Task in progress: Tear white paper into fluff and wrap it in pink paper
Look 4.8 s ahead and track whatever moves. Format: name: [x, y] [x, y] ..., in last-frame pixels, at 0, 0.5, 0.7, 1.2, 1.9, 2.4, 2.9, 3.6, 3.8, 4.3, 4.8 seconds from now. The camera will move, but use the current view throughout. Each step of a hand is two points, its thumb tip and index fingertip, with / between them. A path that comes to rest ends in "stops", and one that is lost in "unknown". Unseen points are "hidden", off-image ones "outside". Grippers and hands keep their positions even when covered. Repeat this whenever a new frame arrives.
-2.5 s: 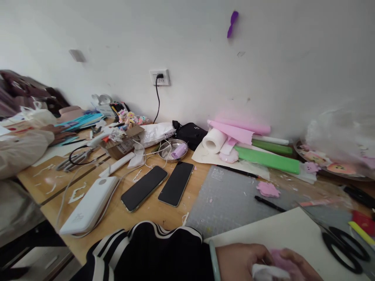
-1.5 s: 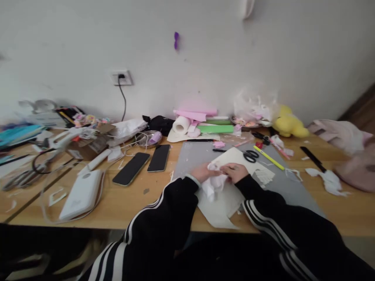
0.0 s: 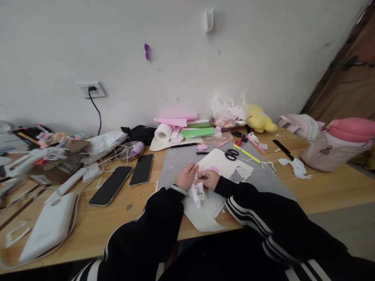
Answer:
right hand: [195, 183]/[200, 183] [198, 175]/[200, 176] [199, 175]/[201, 175] [197, 172]/[196, 175] stops

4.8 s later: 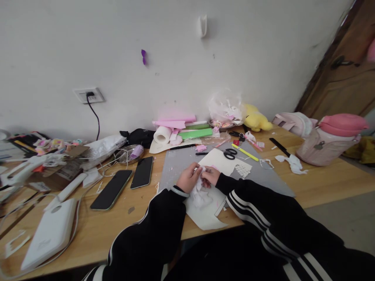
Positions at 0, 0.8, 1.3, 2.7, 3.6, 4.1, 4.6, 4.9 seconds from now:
left hand: [201, 170]/[202, 172] [196, 163]/[195, 167] [199, 167]/[199, 170] [198, 166]/[198, 169] [200, 167]/[200, 169] stops

